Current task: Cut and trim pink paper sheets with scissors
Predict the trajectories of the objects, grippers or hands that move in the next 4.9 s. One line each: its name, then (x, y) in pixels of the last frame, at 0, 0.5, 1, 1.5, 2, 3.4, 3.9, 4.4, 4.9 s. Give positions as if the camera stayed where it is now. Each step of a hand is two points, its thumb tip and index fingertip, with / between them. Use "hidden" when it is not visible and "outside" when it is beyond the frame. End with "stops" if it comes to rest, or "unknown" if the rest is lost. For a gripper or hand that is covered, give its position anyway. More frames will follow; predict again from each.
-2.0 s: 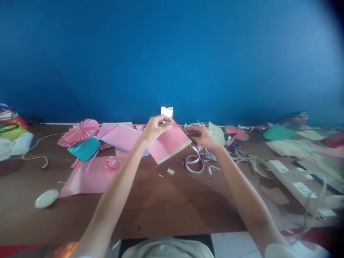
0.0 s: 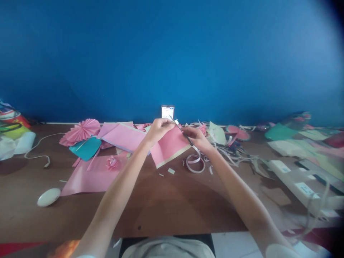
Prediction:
pink paper sheet with pale green trim: (169, 147) (168, 147) (164, 148) (162, 149) (165, 156) (178, 159) (180, 159) (177, 152) (173, 141)
black-handled scissors: (183, 133) (181, 132) (186, 126) (191, 128) (182, 129) (182, 130) (182, 131) (188, 127) (186, 131)
left hand: (175, 124)/(176, 127) (175, 123)/(175, 126) (177, 127)/(174, 127) (168, 122)/(164, 126) (174, 127)/(172, 131) (170, 129)/(169, 122) (179, 136)/(179, 129) (176, 133)/(175, 133) (171, 126)/(169, 128)
right hand: (182, 138)/(179, 133) (181, 138)/(178, 132) (183, 136)/(183, 129) (191, 128)/(189, 126) (181, 134)/(178, 130) (181, 144)/(181, 133) (180, 142)/(179, 132) (186, 138)/(184, 127) (185, 138)/(183, 131)

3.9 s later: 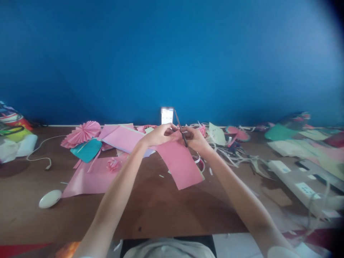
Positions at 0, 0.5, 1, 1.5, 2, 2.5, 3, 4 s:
pink paper sheet with pale green trim: (180, 159) (177, 152) (172, 142) (174, 144) (175, 144) stops
left hand: (178, 137)/(179, 130) (176, 134)/(175, 134) (170, 127)/(169, 129) (171, 125)/(171, 127) (171, 124)/(169, 127) (170, 124)/(169, 127) (172, 127)/(171, 130) (170, 125)/(170, 127)
right hand: (179, 143)/(179, 133) (185, 139)/(183, 128) (185, 139)/(182, 132) (183, 141)/(180, 133) stops

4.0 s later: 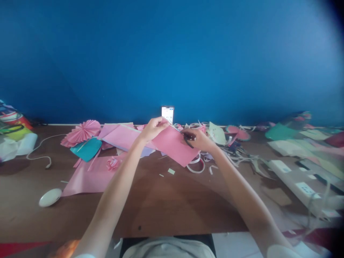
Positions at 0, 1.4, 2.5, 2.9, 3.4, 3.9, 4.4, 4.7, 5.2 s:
pink paper sheet with pale green trim: (175, 145) (177, 150) (179, 149) (178, 141) (178, 130) (172, 122) (170, 124) (173, 123) (172, 120)
black-handled scissors: (183, 134) (182, 134) (186, 131) (191, 126) (198, 121) (193, 124) stops
left hand: (170, 124)/(170, 126) (173, 127)/(173, 128) (171, 125)/(171, 128) (166, 127)/(168, 127) (165, 122)/(169, 119) (170, 124)/(168, 118) (168, 122)/(164, 115) (173, 127)/(171, 115) (174, 128)/(170, 115)
right hand: (183, 140)/(180, 133) (183, 140)/(178, 134) (184, 139)/(183, 132) (187, 135)/(187, 129) (191, 127)/(193, 122) (187, 131)/(189, 125) (183, 133)/(186, 128) (186, 132)/(188, 127) (186, 131)/(188, 126)

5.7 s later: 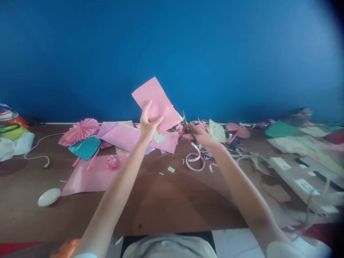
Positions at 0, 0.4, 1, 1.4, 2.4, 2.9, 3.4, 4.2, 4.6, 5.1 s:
left hand: (164, 118)/(152, 101) (164, 118)/(153, 102) (164, 118)/(152, 102) (163, 117)/(151, 102) (161, 117)/(150, 102) (160, 117)/(148, 101) (156, 115)/(143, 100) stops

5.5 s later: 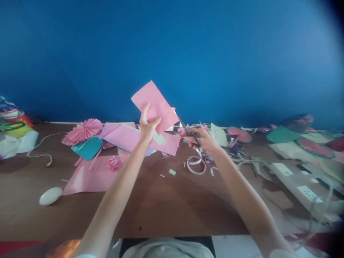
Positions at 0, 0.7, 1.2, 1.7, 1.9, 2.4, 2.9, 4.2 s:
pink paper sheet with pale green trim: (155, 107) (160, 110) (174, 122) (175, 137) (172, 137) (173, 139) (170, 140) (171, 141)
black-handled scissors: (186, 130) (195, 124) (198, 125) (198, 125) (194, 124) (188, 131) (187, 131) (187, 134)
left hand: (160, 119)/(149, 104) (165, 121)/(156, 106) (169, 127)/(171, 118) (186, 132)/(187, 130) (179, 128)/(175, 133) (174, 128)/(176, 127) (172, 126)/(177, 131) (180, 133)/(178, 137)
right hand: (185, 138)/(183, 136) (189, 131)/(189, 128) (188, 132)/(192, 129) (191, 130)/(192, 127) (189, 132)/(189, 128) (190, 137)/(185, 128) (192, 137)/(187, 128) (193, 139)/(186, 131)

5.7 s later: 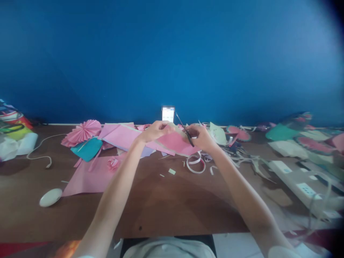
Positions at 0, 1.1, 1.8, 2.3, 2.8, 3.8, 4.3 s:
black-handled scissors: (186, 130) (185, 134) (185, 135) (186, 135) (185, 135) (188, 130) (193, 128)
left hand: (174, 128)/(176, 131) (174, 130)/(176, 129) (172, 129)/(175, 132) (174, 130)/(177, 129) (174, 131)/(176, 132) (172, 128)/(168, 129) (168, 122)/(162, 125)

